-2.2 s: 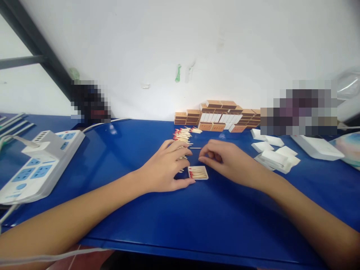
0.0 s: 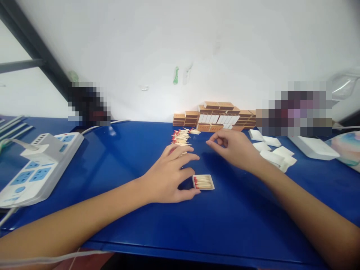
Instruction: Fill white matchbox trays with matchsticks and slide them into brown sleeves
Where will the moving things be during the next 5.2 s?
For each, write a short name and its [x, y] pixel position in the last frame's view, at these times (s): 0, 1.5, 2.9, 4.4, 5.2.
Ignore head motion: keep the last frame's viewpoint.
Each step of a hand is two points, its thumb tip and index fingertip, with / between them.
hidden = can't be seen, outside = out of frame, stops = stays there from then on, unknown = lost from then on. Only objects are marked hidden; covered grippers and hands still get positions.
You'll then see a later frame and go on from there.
white matchbox tray: [204, 182] [199, 178] [200, 182] [196, 175] [198, 177]
left hand: [199, 188]/[192, 177] [195, 185]/[189, 173] [195, 189]/[189, 177] [193, 182]/[188, 170] [195, 185]/[189, 172]
right hand: [209, 142]/[212, 145] [201, 171]/[207, 178] [200, 145]/[205, 148] [199, 174]/[208, 180] [196, 173]/[204, 178]

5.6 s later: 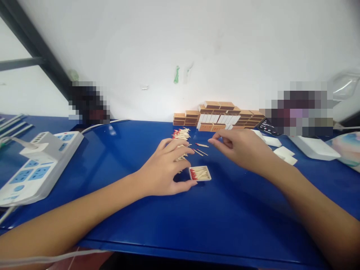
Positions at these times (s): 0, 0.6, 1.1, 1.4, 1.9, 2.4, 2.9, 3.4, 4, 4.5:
white matchbox tray: [200, 174] [198, 176] [200, 177] [197, 166] [193, 162] [191, 157] [186, 142] [187, 140] [184, 145] hidden
brown matchbox sleeve: [252, 113] [252, 113] [252, 113] [252, 113] [263, 110] [243, 118] [205, 133] [207, 133] [196, 140] [188, 153]
left hand: [196, 180]/[189, 168] [196, 182]/[191, 171] [197, 185]/[190, 173] [193, 175]/[188, 164] [189, 171]/[185, 160] [187, 165]/[182, 155] [183, 150]/[179, 141] [183, 148]/[181, 137] [187, 153]/[181, 141] [189, 172]/[181, 148]
right hand: [212, 140]/[217, 145] [197, 177]/[208, 181] [201, 153]/[213, 160] [263, 114]/[264, 116] [260, 113]/[261, 124] unknown

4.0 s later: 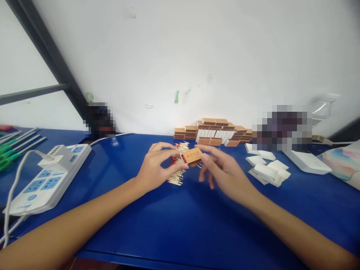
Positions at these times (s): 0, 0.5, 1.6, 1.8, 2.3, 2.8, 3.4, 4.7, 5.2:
brown matchbox sleeve: [192, 156] [187, 166] [175, 128] [180, 126] stops
white matchbox tray: [266, 172] [266, 172] hidden hidden hidden [231, 163] [200, 185] stops
red-tipped matchstick: [197, 165] [197, 165] [197, 165] [197, 165] [197, 165] [197, 165] [197, 163] [195, 183] hidden
left hand: [186, 166]/[181, 154] [189, 184]/[182, 161] [173, 132]/[172, 128] [177, 130]/[176, 126] [180, 138]/[178, 131] [193, 177]/[190, 169] [198, 195]/[193, 181] stops
right hand: [200, 155]/[194, 147] [193, 168]/[184, 152] [229, 143]/[238, 145] [225, 143]/[234, 145] [237, 143]/[242, 146] [228, 170]/[230, 171] [199, 165]/[204, 165] [198, 180]/[202, 185] [201, 159]/[204, 160]

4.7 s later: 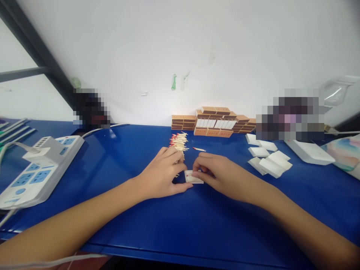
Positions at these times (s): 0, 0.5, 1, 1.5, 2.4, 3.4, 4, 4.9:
white matchbox tray: [193, 177] [195, 178] [194, 177] [194, 179] [220, 236] [169, 190] [169, 185] [171, 181]
left hand: [193, 186]/[185, 174] [193, 187]/[187, 174] [193, 186]/[186, 173] [192, 186]/[185, 173] [214, 252]/[200, 225] [163, 197]/[161, 187] [164, 193]/[162, 182] [166, 189]/[163, 180]
right hand: [195, 173]/[199, 178] [198, 151]/[202, 152] [202, 155]/[204, 158] [197, 149]/[199, 150] [170, 177]/[173, 177] [177, 173]/[181, 175] [180, 176]/[186, 177] [187, 166]/[193, 170]

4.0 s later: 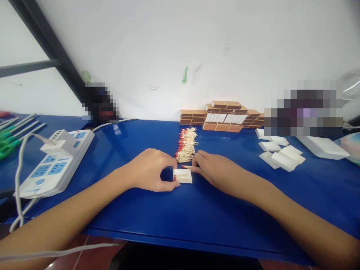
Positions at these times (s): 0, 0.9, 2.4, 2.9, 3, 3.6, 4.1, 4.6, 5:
small bunch of matchsticks: hidden [197, 163] hidden [196, 165] [196, 166] [187, 169] [187, 172] hidden hidden
right hand: [192, 168]/[197, 169] [200, 158]/[205, 163] [184, 168]/[187, 170] [198, 157]/[198, 160] [199, 160]/[201, 161] [193, 166]/[197, 170] [196, 172]/[202, 177] [191, 171]/[194, 173] [186, 171]/[187, 172]

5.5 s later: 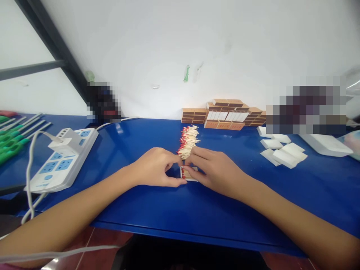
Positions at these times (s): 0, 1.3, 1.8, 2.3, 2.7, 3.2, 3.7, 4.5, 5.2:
white matchbox tray: [188, 174] [186, 174] [186, 172] [186, 170] [186, 167] [187, 168] [187, 168] [189, 171] [189, 171]
left hand: [185, 182]/[180, 172] [182, 181]/[177, 171] [181, 179]/[177, 170] [182, 178]/[177, 168] [183, 174]/[176, 166] [183, 175]/[177, 166] [184, 176]/[179, 166] stops
right hand: [187, 166]/[190, 169] [193, 161]/[196, 163] [192, 159]/[194, 160] [194, 158]/[197, 159] [199, 153]/[202, 155] [190, 167]/[193, 169] [196, 166]/[202, 171] [189, 169]/[192, 173] [189, 158]/[187, 161]

